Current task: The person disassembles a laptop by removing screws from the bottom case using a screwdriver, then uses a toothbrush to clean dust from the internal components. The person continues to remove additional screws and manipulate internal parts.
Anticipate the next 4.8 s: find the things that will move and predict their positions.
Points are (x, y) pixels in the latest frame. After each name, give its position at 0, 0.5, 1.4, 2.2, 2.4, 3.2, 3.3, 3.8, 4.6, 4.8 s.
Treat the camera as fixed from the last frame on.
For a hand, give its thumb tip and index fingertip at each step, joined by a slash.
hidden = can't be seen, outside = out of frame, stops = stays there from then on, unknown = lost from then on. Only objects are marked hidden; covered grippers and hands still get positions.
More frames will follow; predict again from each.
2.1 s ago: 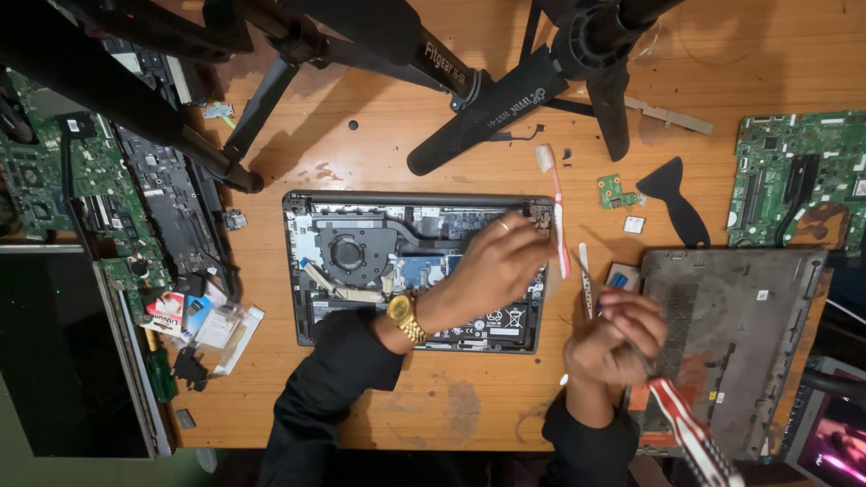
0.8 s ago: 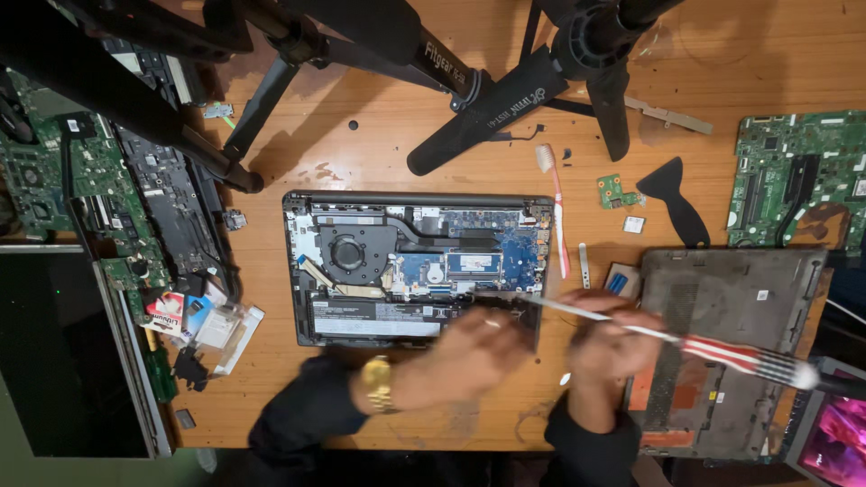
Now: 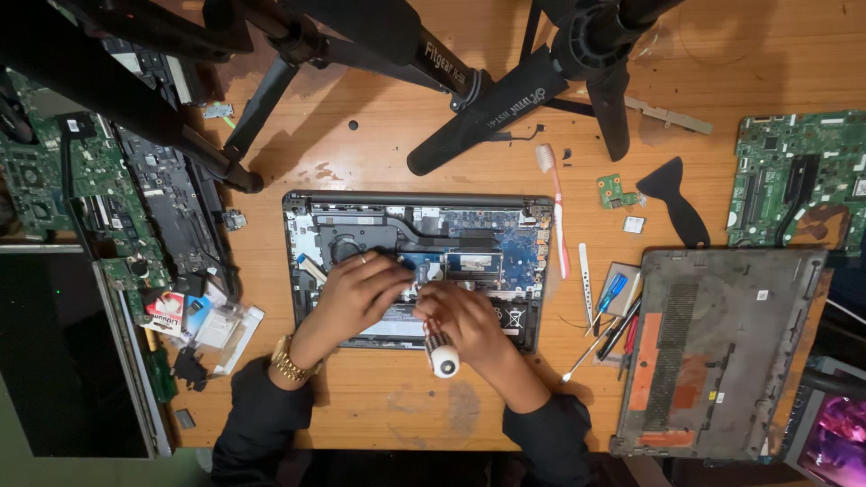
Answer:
screwdriver with red and white handle: (436, 338) (422, 345) (422, 338) (423, 342) (417, 341) (437, 343) (435, 345) (416, 351) stops
left hand: (405, 288)/(408, 278) (406, 284)/(405, 260) (409, 301)/(414, 286) (412, 299)/(412, 291) (414, 299)/(413, 291) (419, 303)/(420, 295) (419, 301)/(419, 296) (410, 303)/(414, 295) (413, 302)/(414, 292) (418, 305)/(415, 291)
right hand: (412, 312)/(425, 305) (412, 319)/(420, 305) (419, 314)/(414, 293) (421, 315)/(415, 306) (414, 319)/(411, 312) (417, 322)/(420, 314) (414, 325)/(419, 319) (415, 322)/(410, 312) (417, 320)/(411, 316) (417, 325)/(413, 322)

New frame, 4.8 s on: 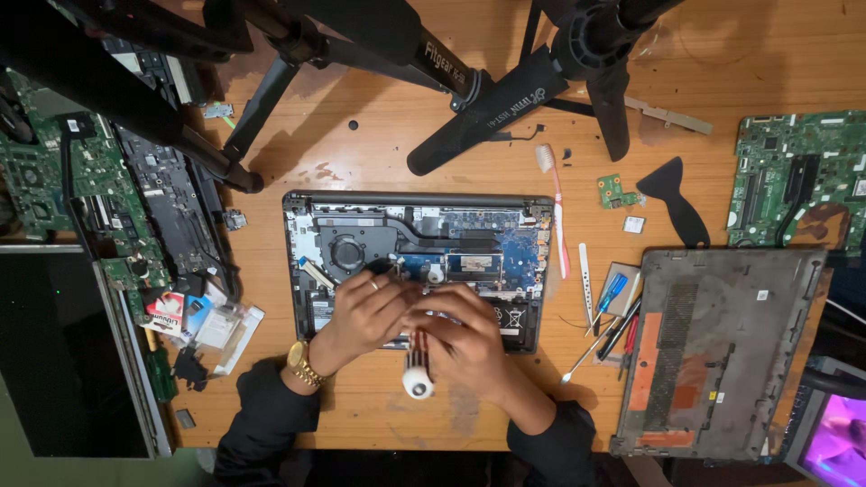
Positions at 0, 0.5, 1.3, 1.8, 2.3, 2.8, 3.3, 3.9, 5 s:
screwdriver with red and white handle: (417, 352) (420, 354) (457, 362) (656, 393) (670, 369) (564, 323) (517, 320) (604, 271) (610, 259)
left hand: (419, 305)/(416, 291) (413, 302)/(407, 297) (417, 297)/(425, 283) (465, 332)/(477, 323) (537, 368)/(568, 343) (405, 274)/(395, 260) (399, 282)/(397, 259) (341, 240)/(334, 215) (456, 303)/(443, 235)
right hand: (418, 326)/(413, 322) (417, 327)/(410, 321) (428, 357)/(424, 325) (599, 352)/(607, 347) (622, 340)/(626, 327) (520, 309)/(515, 295) (496, 296)/(500, 290) (578, 301)/(598, 286) (545, 219)/(541, 208)

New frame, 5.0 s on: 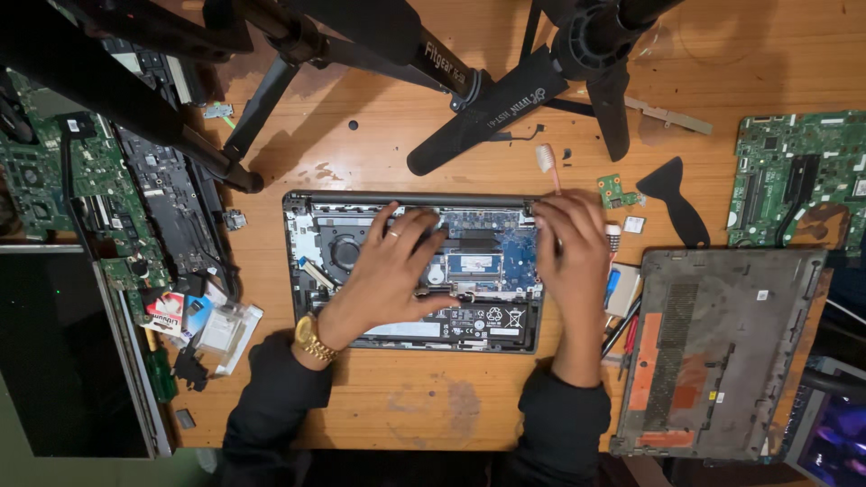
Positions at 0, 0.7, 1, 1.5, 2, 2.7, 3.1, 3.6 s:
left hand: (454, 302)/(441, 234) (433, 293)/(436, 238) (429, 305)/(447, 242) (412, 295)/(441, 245) (413, 299)/(436, 249) (418, 303)/(441, 247) (411, 298)/(440, 242) (302, 278)/(396, 232)
right hand: (543, 218)/(539, 207) (559, 226)/(554, 210) (558, 222)/(555, 207) (555, 221)/(555, 207) (560, 221)/(554, 206) (559, 222)/(556, 207) (564, 260)/(553, 214) (523, 290)/(519, 294)

